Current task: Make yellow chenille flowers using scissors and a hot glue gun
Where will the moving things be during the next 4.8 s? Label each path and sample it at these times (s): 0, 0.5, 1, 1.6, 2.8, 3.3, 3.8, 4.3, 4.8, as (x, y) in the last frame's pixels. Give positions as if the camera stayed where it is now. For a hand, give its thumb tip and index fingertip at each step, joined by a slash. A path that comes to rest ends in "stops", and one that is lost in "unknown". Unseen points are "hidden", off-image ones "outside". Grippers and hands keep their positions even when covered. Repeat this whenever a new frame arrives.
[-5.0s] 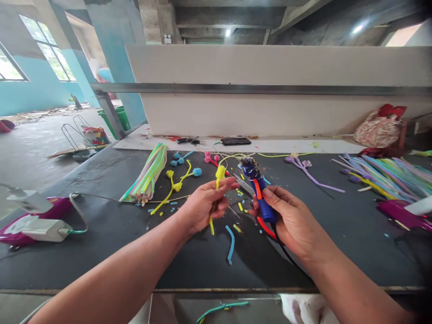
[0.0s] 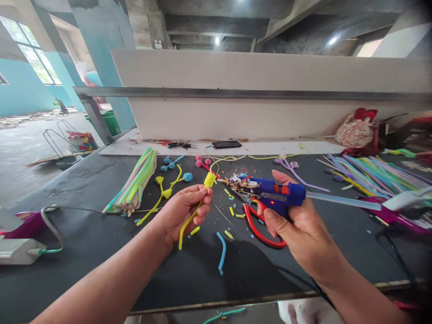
blue hot glue gun: hidden (274, 197) (280, 197) (276, 199) (304, 179) (307, 201) (309, 212) stops
yellow chenille flower with stem: (209, 182) (210, 184) (210, 185) (209, 185) (205, 184) (207, 186) (230, 269) (183, 166) (205, 181)
short yellow chenille piece: hidden hidden hidden hidden hidden hidden (201, 200) (201, 200) (211, 201)
left hand: (209, 193)/(210, 194) (210, 194)/(210, 198) (211, 197)/(209, 199) (210, 197)/(209, 198) (206, 195)/(207, 197) (207, 196)/(205, 199) (227, 266)/(225, 262) (182, 175)/(181, 179) (203, 185)/(199, 192)

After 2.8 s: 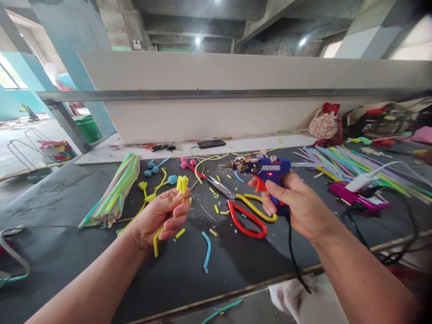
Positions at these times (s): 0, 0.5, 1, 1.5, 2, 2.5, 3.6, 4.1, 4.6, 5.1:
blue hot glue gun: (270, 172) (281, 191) (282, 200) stops
yellow chenille flower with stem: (182, 185) (185, 186) (207, 265) (159, 170) (183, 182) (205, 198) (206, 199) (205, 199) (205, 202) (188, 185)
short yellow chenille piece: hidden hidden (183, 201) (183, 201) (192, 201) (203, 200) (204, 198) hidden hidden hidden
left hand: (184, 196)/(185, 197) (185, 197)/(184, 200) (203, 262)/(204, 259) (158, 178)/(158, 183) (180, 186)/(179, 193) (202, 202)/(198, 207) (204, 204)/(201, 207) (204, 204)/(196, 207) (202, 204)/(196, 209) (186, 190)/(182, 196)
right hand: (265, 182)/(262, 178) (272, 191)/(275, 197) (272, 172)/(275, 177) (194, 196)/(193, 198) (200, 195)/(199, 198) (217, 191)/(218, 198) (216, 194)/(217, 200) (214, 196)/(216, 197) (211, 196)/(214, 192) (226, 197)/(219, 198)

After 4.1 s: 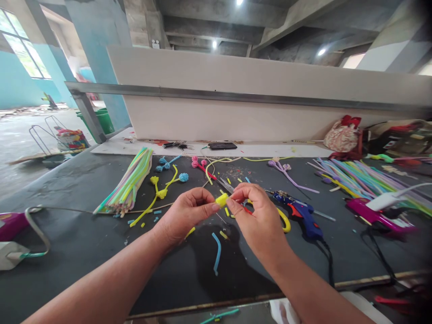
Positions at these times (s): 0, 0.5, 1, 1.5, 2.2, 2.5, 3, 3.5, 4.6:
yellow chenille flower with stem: (222, 201) (221, 204) (206, 184) (210, 186) (223, 202) (223, 202) (220, 204) (220, 201) (220, 199)
short yellow chenille piece: (227, 212) (227, 212) (227, 212) (227, 209) (229, 204) (226, 202) hidden hidden hidden
left hand: (221, 205)/(212, 208) (219, 206)/(211, 210) (203, 189)/(199, 195) (208, 197)/(204, 200) (224, 209)/(216, 213) (224, 210)/(216, 214) (221, 209)/(217, 213) stops
right hand: (231, 199)/(234, 200) (228, 198)/(230, 195) (240, 201)/(233, 201) (233, 209)/(225, 209) (232, 196)/(232, 193) (231, 198)/(229, 198) (228, 198)/(223, 200) (228, 196)/(223, 193) (231, 197)/(227, 188)

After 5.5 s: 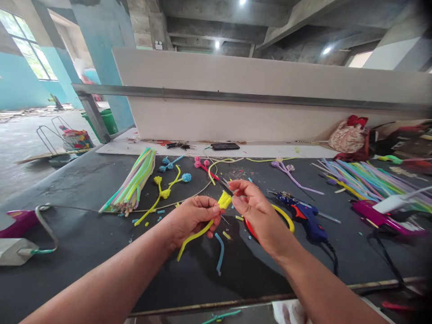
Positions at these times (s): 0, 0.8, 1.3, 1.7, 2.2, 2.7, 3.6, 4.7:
yellow chenille flower with stem: (225, 201) (229, 212) (228, 213) (228, 211) (217, 192) (190, 163) (212, 187) (225, 206)
left hand: (224, 210)/(219, 215) (230, 217)/(227, 225) (233, 220)/(222, 224) (228, 219)/(219, 225) (217, 203)/(213, 206) (189, 176)/(185, 177) (210, 195)/(201, 198) (223, 217)/(213, 217)
right hand: (234, 197)/(230, 186) (231, 204)/(227, 203) (227, 204)/(225, 202) (235, 203)/(229, 196) (243, 201)/(239, 200) (233, 201)/(230, 205) (215, 210)/(204, 209) (236, 207)/(240, 209)

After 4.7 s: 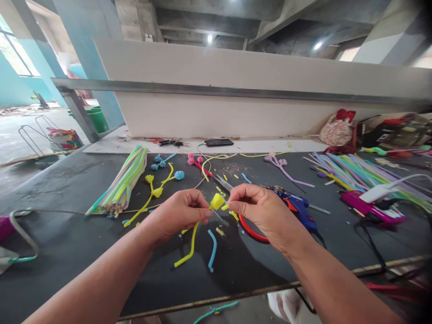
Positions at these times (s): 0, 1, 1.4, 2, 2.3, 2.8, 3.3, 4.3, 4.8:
left hand: (214, 213)/(205, 214) (208, 215)/(201, 218) (207, 214)/(200, 216) (211, 215)/(201, 216) (211, 216)/(202, 217) (211, 217)/(202, 218) (212, 216)/(202, 217) (213, 207)/(209, 208) (218, 209)/(217, 211)
right hand: (228, 203)/(232, 205) (226, 202)/(232, 206) (225, 202)/(231, 207) (223, 203)/(227, 206) (220, 202)/(227, 205) (220, 201)/(226, 205) (222, 202)/(220, 188) (221, 205)/(219, 196) (224, 211)/(221, 200)

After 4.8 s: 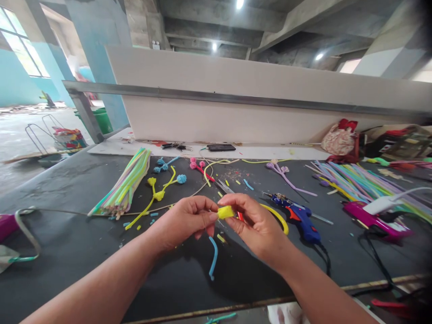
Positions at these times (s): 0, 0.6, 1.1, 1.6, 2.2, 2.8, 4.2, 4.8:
left hand: (221, 215)/(220, 218) (219, 217)/(218, 215) (220, 220)/(220, 217) (221, 219)/(219, 221) (221, 218)/(216, 220) (220, 213)/(214, 215) (222, 214)/(222, 226) (226, 228)/(230, 231)
right hand: (227, 218)/(224, 206) (225, 215)/(222, 208) (224, 210)/(226, 213) (229, 217)/(226, 217) (226, 214)/(229, 198) (223, 214)/(222, 204) (235, 219)/(228, 223) (238, 216)/(234, 219)

